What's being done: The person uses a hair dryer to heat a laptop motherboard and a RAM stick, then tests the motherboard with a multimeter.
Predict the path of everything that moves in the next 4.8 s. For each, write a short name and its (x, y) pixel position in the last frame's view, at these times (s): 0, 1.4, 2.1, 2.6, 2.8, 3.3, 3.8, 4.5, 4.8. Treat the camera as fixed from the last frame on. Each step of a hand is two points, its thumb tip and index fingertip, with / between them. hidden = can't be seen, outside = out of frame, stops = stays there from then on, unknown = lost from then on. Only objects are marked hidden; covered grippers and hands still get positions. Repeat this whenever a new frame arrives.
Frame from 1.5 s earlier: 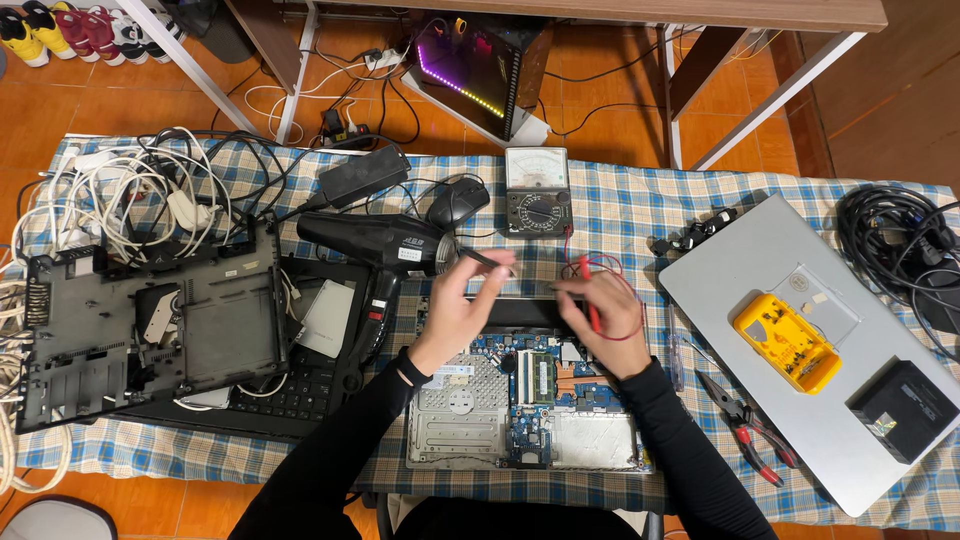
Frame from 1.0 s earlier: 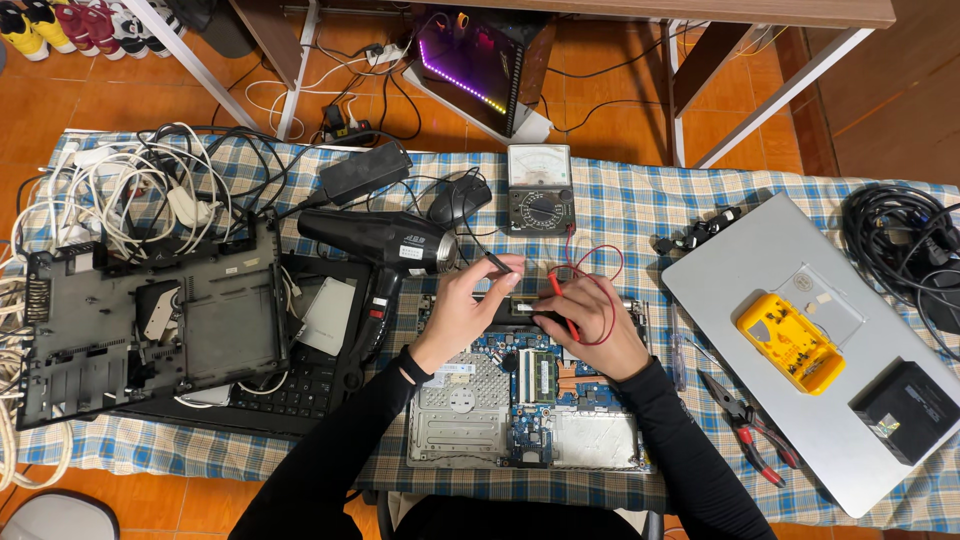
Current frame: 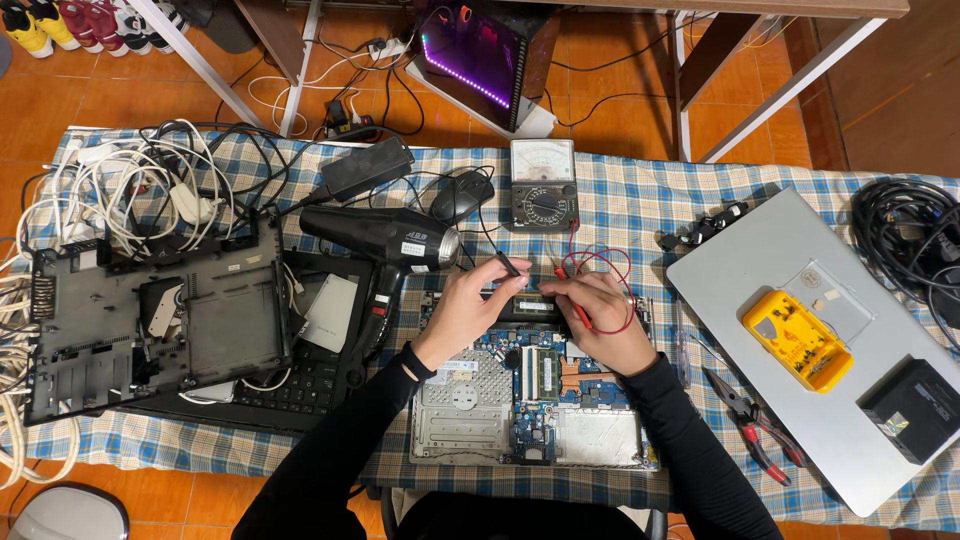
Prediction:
red multimeter probe: (574, 297) (589, 289) (590, 288) (595, 289) (592, 290) (594, 290) (592, 296) stops
left hand: (525, 282)/(527, 265) (524, 285)/(525, 269) (526, 288)/(526, 272) (526, 288)/(526, 274) (527, 290)/(525, 276) (528, 291)/(528, 271) (526, 287)/(523, 274) (526, 298)/(525, 287) (524, 298)/(523, 285)
right hand: (560, 301)/(547, 287) (571, 290)/(569, 277) (572, 293)/(573, 286) (573, 291)/(572, 291) (573, 294)/(575, 290) (574, 295)/(575, 289) (570, 296)/(579, 298) stops

